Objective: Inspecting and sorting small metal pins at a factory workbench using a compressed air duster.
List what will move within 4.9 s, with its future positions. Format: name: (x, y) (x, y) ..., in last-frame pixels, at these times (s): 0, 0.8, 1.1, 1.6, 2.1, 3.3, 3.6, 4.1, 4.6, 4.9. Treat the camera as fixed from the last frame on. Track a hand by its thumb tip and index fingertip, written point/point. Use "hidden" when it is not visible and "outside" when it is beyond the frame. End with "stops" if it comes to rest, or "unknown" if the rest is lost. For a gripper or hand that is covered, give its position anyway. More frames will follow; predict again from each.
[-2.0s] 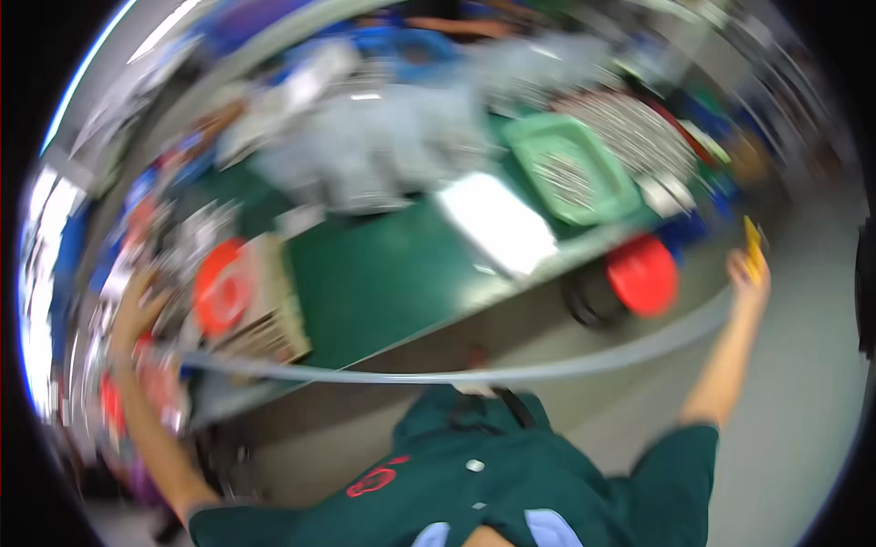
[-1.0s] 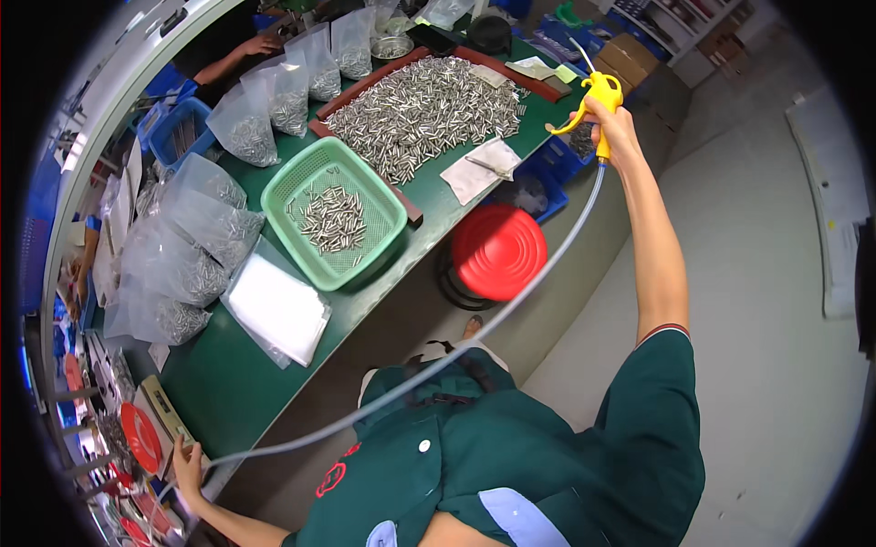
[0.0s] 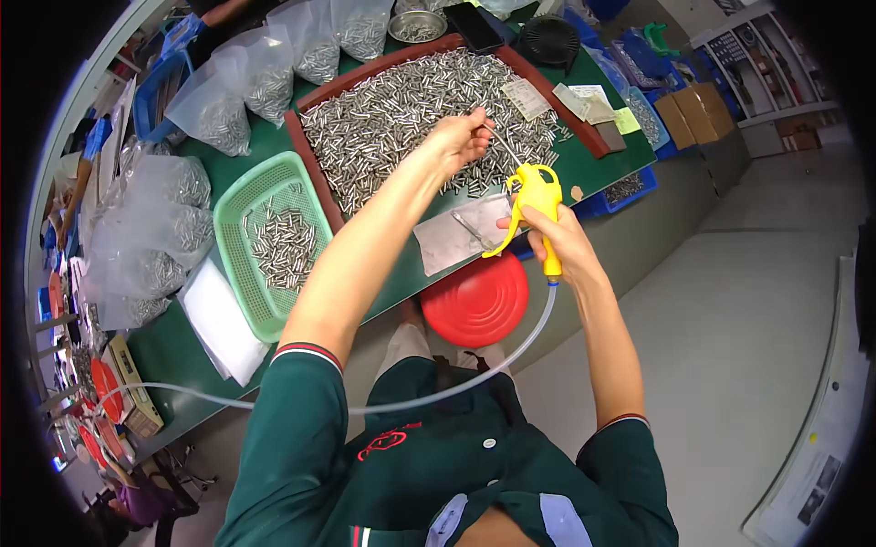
yellow air blow gun: (538, 205) (536, 155) (541, 182) (531, 157) (542, 170) (582, 198) (597, 190) (582, 207) (593, 212) (597, 221)
printed paper slip: (526, 98) (526, 98) (526, 98) (526, 98) (526, 98) (526, 98) (526, 98) (534, 103) (575, 111) (589, 111)
pile of small metal pins: (418, 126) (413, 117) (437, 138) (427, 124) (427, 133) (435, 138) (442, 134) stops
left hand: (479, 109)/(487, 126) (461, 163)/(439, 102) (481, 187)/(457, 128) (468, 169)/(443, 110) (472, 172)/(447, 119) (500, 178)/(488, 123) (519, 171)/(498, 121) (500, 103)/(509, 97) (550, 114)/(558, 106) (565, 103)/(570, 101)
right hand: (520, 208)/(509, 207) (528, 169)/(536, 163) (535, 202)/(542, 182) (525, 174)/(533, 161) (535, 187)/(547, 173) (577, 215)/(588, 200) (590, 207)/(599, 191) (576, 226)/(582, 211) (588, 228)/(590, 214) (592, 235)/(592, 219)

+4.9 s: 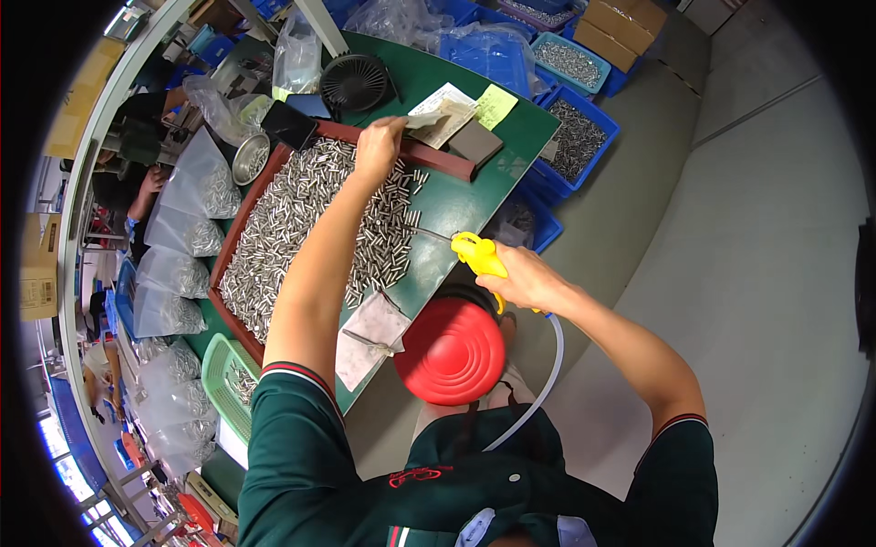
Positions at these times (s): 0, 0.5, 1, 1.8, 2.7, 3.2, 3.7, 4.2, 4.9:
yellow air blow gun: (482, 257) (479, 242) (457, 256) (467, 210) (433, 211) (406, 229) (349, 295) (327, 302) (355, 276)
pile of small metal pins: (319, 232) (313, 232) (310, 239) (313, 238) (314, 237) (319, 252) (299, 282) (282, 267) (304, 244)
left hand: (397, 131)/(403, 122) (380, 202)/(373, 171) (403, 252)/(363, 199) (408, 241)/(361, 194) (394, 244)/(338, 201) (336, 265)/(296, 237) (300, 343)/(265, 319) (274, 348)/(245, 331) (335, 300)/(279, 262)
right hand: (477, 281)/(478, 255) (479, 264)/(480, 237) (457, 280)/(462, 251) (461, 236)/(473, 208) (434, 239)/(440, 210) (398, 257)/(412, 236) (340, 319)/(353, 289) (325, 331)/(338, 298) (362, 298)/(355, 266)

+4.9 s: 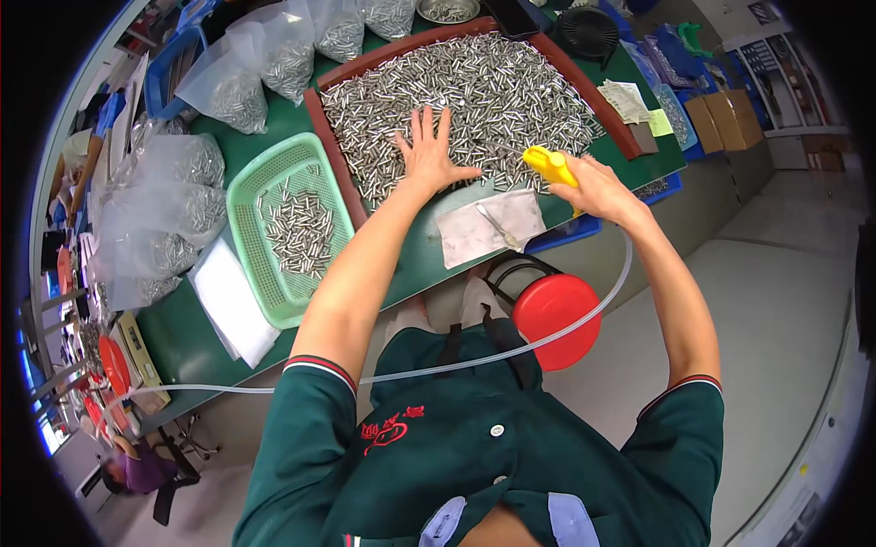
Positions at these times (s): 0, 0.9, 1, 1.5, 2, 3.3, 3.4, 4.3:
yellow air blow gun: (552, 168) (604, 173) (607, 183) (612, 196) (626, 157) (607, 100) (607, 99) (576, 79)
pile of small metal pins: (452, 112) (485, 109) (488, 110) (500, 113) (503, 106) (501, 99) (501, 99) (506, 83)
left hand: (473, 177)/(441, 109) (530, 179)/(515, 117) (534, 178)/(523, 119) (546, 182)/(546, 129) (542, 143)/(548, 96) (528, 104)/(522, 58) (527, 101)/(521, 58) (487, 85)/(477, 71)
right hand: (550, 189)/(553, 160) (601, 192)/(610, 170) (604, 205)/(614, 182) (605, 215)/(615, 194) (619, 174)/(630, 157) (606, 117)/(612, 99) (606, 115)/(612, 99) (583, 93)/(587, 76)

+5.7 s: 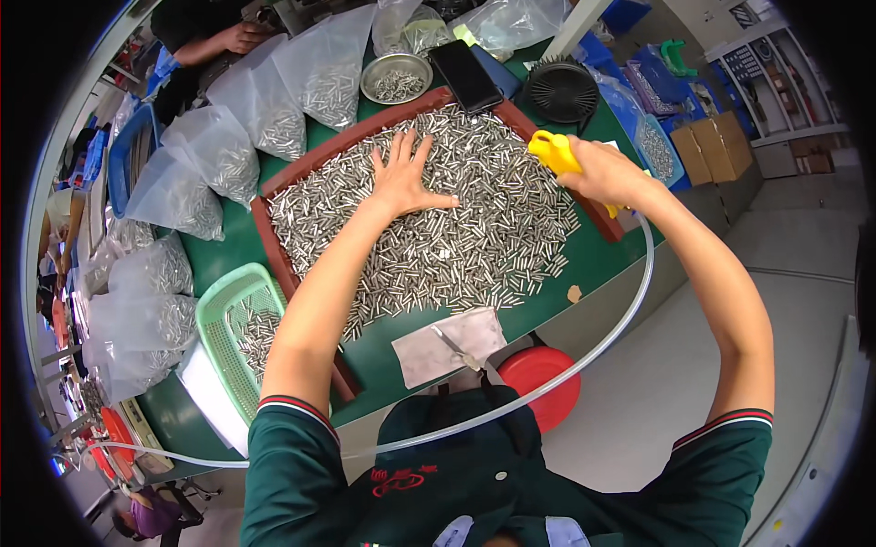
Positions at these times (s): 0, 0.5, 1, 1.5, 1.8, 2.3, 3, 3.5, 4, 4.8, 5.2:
yellow air blow gun: (557, 155) (571, 174) (535, 197) (435, 159) (406, 181) (381, 208) (403, 211) (417, 215) (411, 228) (461, 225) (482, 211)
left hand: (448, 210)/(423, 138) (474, 208)/(472, 145) (442, 208)/(435, 155) (377, 169)/(394, 179) (358, 139)/(390, 145) (343, 160)/(361, 172) (362, 171)/(391, 174) (373, 171)/(402, 176) (369, 176)/(392, 186) (426, 166)/(447, 180) (437, 163)/(468, 170)
right hand: (550, 193)/(559, 161) (570, 199)/(579, 171) (529, 222)/(543, 196) (423, 187)/(433, 165) (394, 208)/(405, 185) (452, 104)/(484, 76) (466, 99)/(496, 63) unknown

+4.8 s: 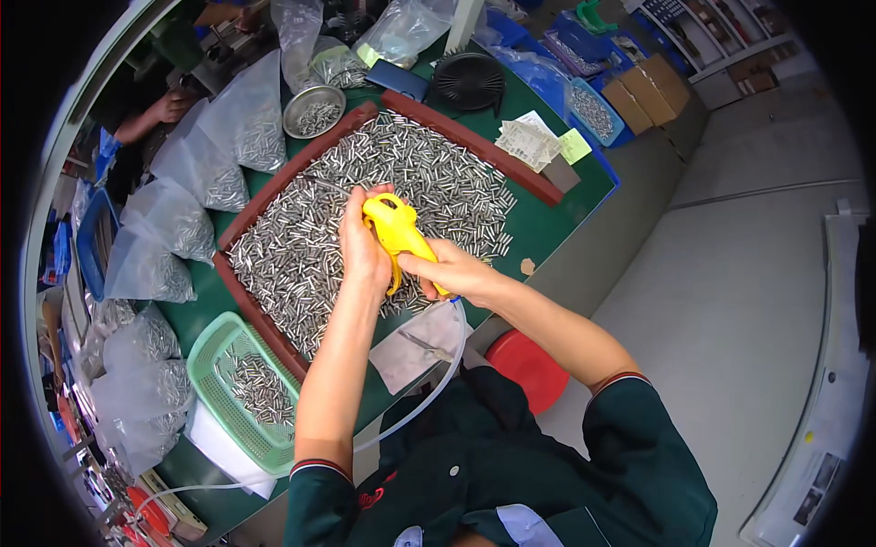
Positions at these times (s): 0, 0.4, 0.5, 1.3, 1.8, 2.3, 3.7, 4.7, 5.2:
yellow air blow gun: (397, 232) (414, 215) (427, 200) (499, 176) (512, 170) (508, 176) (525, 192) (560, 206) (549, 192)
left hand: (354, 187)/(376, 195) (365, 182)/(395, 180) (346, 175)/(383, 174) (433, 203)/(409, 137) (432, 189)/(426, 155) (414, 198)/(403, 168) (432, 258)/(448, 201) (469, 216)/(466, 156) (433, 210)/(434, 203)
right hand: (397, 262)/(397, 269) (410, 233)/(412, 254) (422, 220)/(425, 239) (504, 195)/(519, 181) (517, 192)/(531, 180) (516, 195)/(531, 187) (529, 213)/(543, 199) (561, 226)/(573, 216) (557, 209)/(567, 199)

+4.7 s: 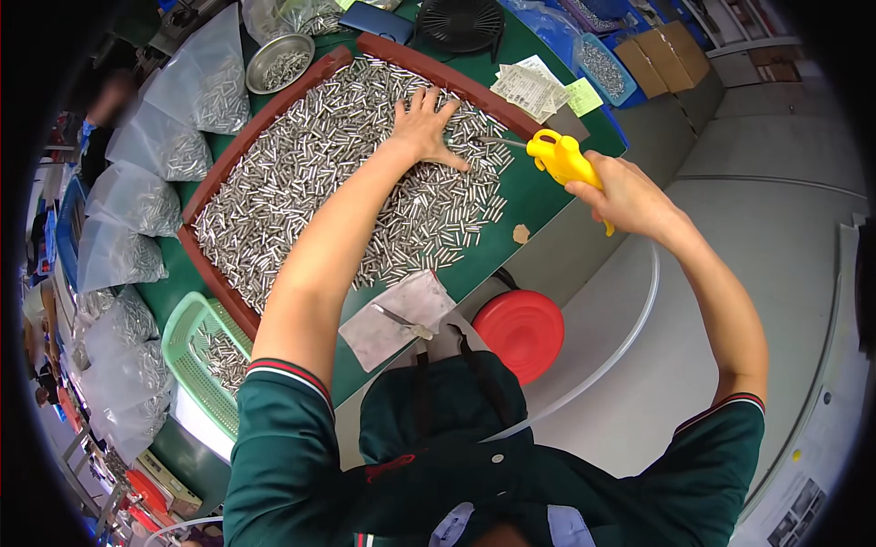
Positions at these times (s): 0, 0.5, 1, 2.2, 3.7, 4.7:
yellow air blow gun: (565, 161) (552, 144) (482, 87) (433, 66) (467, 95) (367, 93)
pile of small metal pins: (353, 181) (356, 180) (349, 184) (342, 188) (349, 185) (332, 193)
left hand: (457, 168)/(455, 100) (412, 162)/(415, 154) (380, 182)/(357, 102) (334, 161)/(322, 142) (391, 133)/(369, 75) (305, 179)/(277, 141)
right hand: (566, 186)/(580, 175) (562, 166)/(575, 155) (489, 118)/(515, 118) (439, 104)/(467, 95) (478, 116)/(498, 101) (380, 111)/(414, 102)

